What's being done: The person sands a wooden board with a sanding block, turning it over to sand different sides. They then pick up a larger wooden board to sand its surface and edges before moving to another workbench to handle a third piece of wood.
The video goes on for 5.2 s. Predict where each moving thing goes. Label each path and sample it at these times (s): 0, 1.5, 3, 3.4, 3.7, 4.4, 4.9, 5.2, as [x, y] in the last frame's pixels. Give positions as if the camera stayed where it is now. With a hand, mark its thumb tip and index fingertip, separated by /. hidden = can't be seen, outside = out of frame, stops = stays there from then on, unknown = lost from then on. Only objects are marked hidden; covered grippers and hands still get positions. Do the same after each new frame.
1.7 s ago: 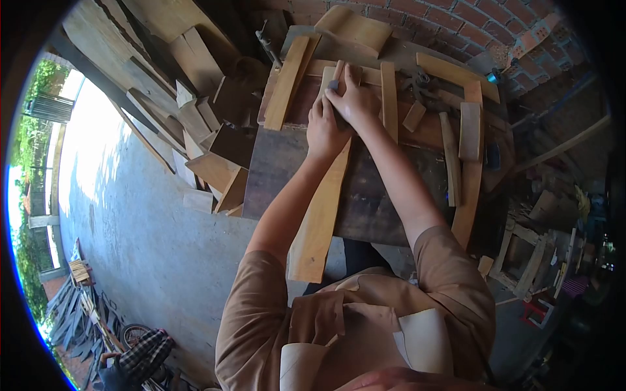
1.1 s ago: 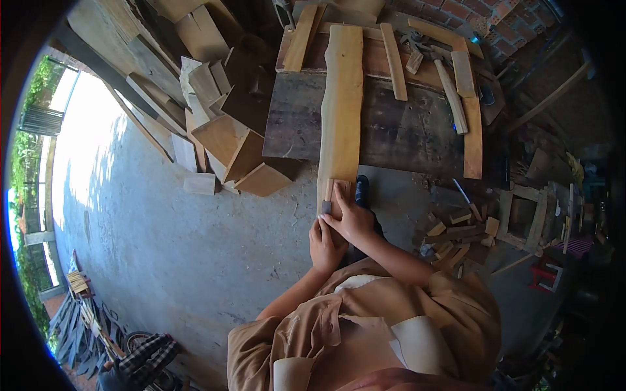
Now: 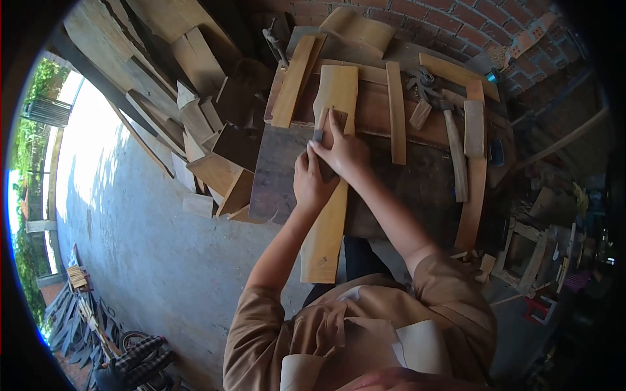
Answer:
wooden sanding block: [329, 137] [315, 168] [327, 230] [339, 208] [350, 88] [320, 279] [332, 157] [332, 74]
left hand: [337, 174]/[309, 144] [332, 204]/[299, 177] [341, 264]/[311, 241] [352, 244]/[323, 215] [364, 120]/[336, 91] [331, 308]/[305, 286] [347, 195]/[316, 164] [346, 101]/[317, 77]
right hand: [313, 146]/[334, 112] [300, 174]/[316, 139] [316, 241]/[332, 204] [327, 217]/[346, 184] [339, 92]/[358, 70] [309, 290]/[326, 259] [320, 165]/[340, 132] [320, 76]/[338, 49]

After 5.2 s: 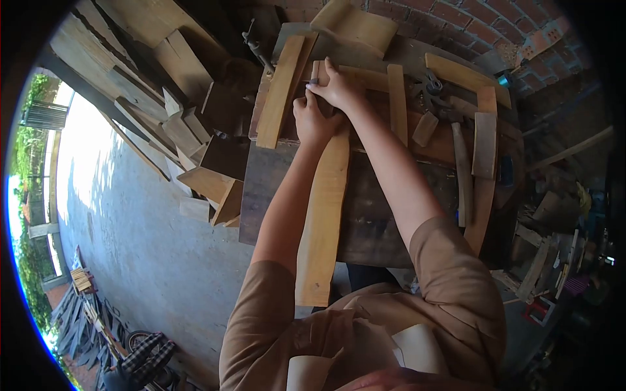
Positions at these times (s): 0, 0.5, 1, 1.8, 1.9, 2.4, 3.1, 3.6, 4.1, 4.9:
wooden sanding block: [323, 83] [306, 290] [307, 213] [304, 243] [307, 285] [319, 231] [322, 179] [317, 277] [350, 91] [310, 287]
left hand: [340, 116]/[306, 88] [316, 318]/[289, 298] [322, 248]/[289, 220] [313, 273]/[286, 249] [314, 311]/[292, 290] [329, 264]/[302, 238] [336, 214]/[302, 187] [325, 299]/[301, 282] [357, 123]/[332, 94] [323, 306]/[296, 292]
right hand: [309, 87]/[330, 53] [295, 300]/[312, 267] [293, 223]/[312, 184] [290, 253]/[307, 215] [296, 295]/[313, 264] [307, 241]/[323, 205] [309, 187]/[330, 146] [306, 284]/[310, 261] [335, 96]/[343, 74] [301, 295]/[309, 273]

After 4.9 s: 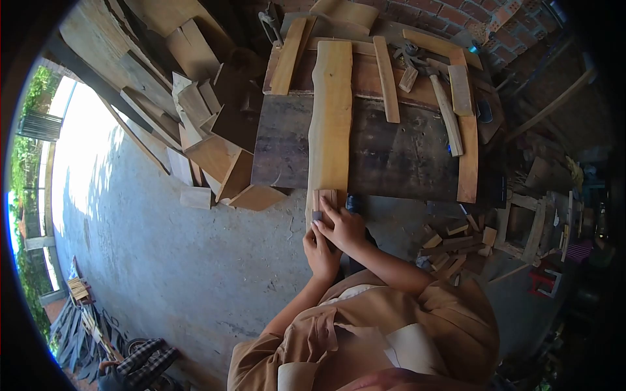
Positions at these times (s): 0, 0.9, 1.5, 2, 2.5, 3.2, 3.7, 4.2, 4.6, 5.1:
wooden sanding block: [326, 215] [341, 51] [325, 204] [326, 57] [318, 134] [323, 145] [325, 52] [321, 235] [331, 174] [336, 47]
left hand: [340, 241]/[312, 223] [351, 78]/[327, 56] [335, 234]/[310, 211] [340, 77]/[313, 60] [331, 167]/[302, 140] [337, 175]/[308, 149] [335, 75]/[310, 56] [329, 266]/[305, 241] [343, 205]/[318, 179] [351, 66]/[325, 48]
right hand: [317, 225]/[323, 198] [331, 53]/[339, 39] [314, 213]/[322, 184] [318, 62]/[323, 43] [308, 142]/[317, 111] [316, 153]/[321, 128] [316, 54]/[324, 41] [315, 245]/[323, 218] [324, 183]/[332, 156] [328, 49]/[334, 38]

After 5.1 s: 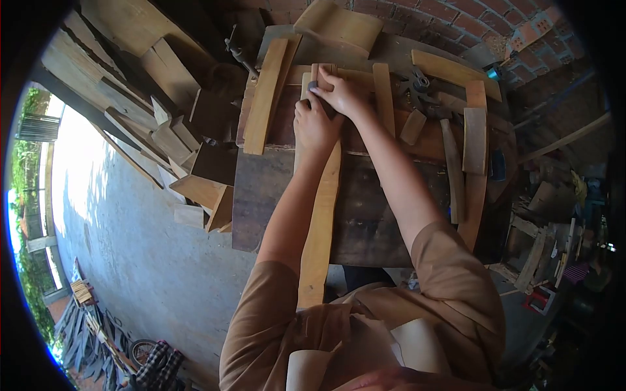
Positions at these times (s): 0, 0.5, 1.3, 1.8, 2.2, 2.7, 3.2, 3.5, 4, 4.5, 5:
wooden sanding block: [323, 87] [313, 269] [327, 187] [331, 83] [309, 284] [308, 240] [314, 86] [297, 222] [298, 301] [303, 132] [298, 167]
left hand: [341, 115]/[308, 91] [327, 293]/[298, 275] [340, 221]/[312, 192] [344, 114]/[314, 85] [320, 308]/[295, 288] [321, 269]/[293, 247] [321, 120]/[298, 89] [313, 248]/[282, 225] [310, 318]/[287, 304] [319, 159]/[287, 134] [309, 199]/[280, 171]
right hand: [312, 91]/[321, 70] [302, 278]/[313, 248] [318, 193]/[328, 162] [317, 86]/[330, 63] [300, 292]/[310, 267] [300, 248]/[310, 219] [301, 82]/[317, 57] [286, 229]/[300, 196] [290, 307]/[291, 286] [293, 134]/[299, 109] [284, 173]/[297, 141]

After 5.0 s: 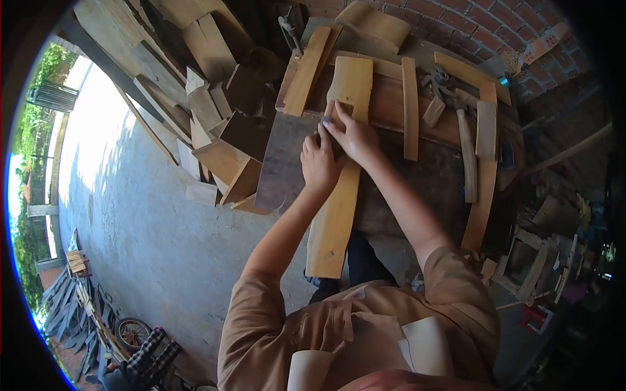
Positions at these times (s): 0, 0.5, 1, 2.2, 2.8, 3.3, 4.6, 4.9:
wooden sanding block: [336, 125] [321, 276] [348, 125] [341, 236] [365, 67] [324, 268] [314, 253] [315, 247]
left hand: [342, 157]/[320, 126] [327, 298]/[309, 278] [359, 154]/[336, 126] [343, 260]/[326, 236] [372, 90]/[354, 65] [332, 290]/[311, 271] [321, 276]/[300, 253] [323, 272]/[301, 248]
right hand: [325, 126]/[337, 104] [315, 281]/[325, 256] [340, 126]/[350, 103] [335, 243]/[342, 218] [359, 67]/[366, 55] [323, 275]/[324, 253] [317, 252]/[317, 234] [318, 249]/[313, 232]

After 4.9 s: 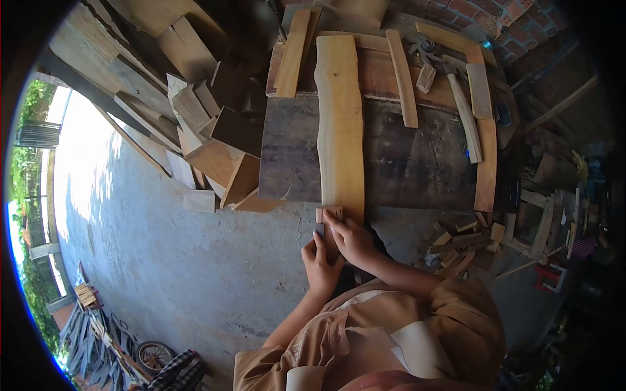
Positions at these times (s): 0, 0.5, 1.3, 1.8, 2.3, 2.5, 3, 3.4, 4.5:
wooden sanding block: [330, 230] [324, 41] [344, 253] [349, 78] [350, 102] [348, 222] [354, 177] [344, 42] [340, 145]
left hand: [342, 255]/[315, 233] [336, 60]/[313, 41] [351, 278]/[329, 257] [360, 104]/[335, 76] [362, 127]/[337, 101] [356, 248]/[335, 223] [363, 203]/[341, 175] [358, 59]/[333, 40] [348, 169]/[325, 145]
right hand: [334, 231]/[326, 214] [327, 34]/[324, 31] [350, 253]/[347, 237] [354, 73]/[348, 64] [355, 95]/[349, 85] [355, 222]/[351, 203] [359, 176]/[352, 158] [343, 35]/[338, 31] [332, 147]/[339, 125]

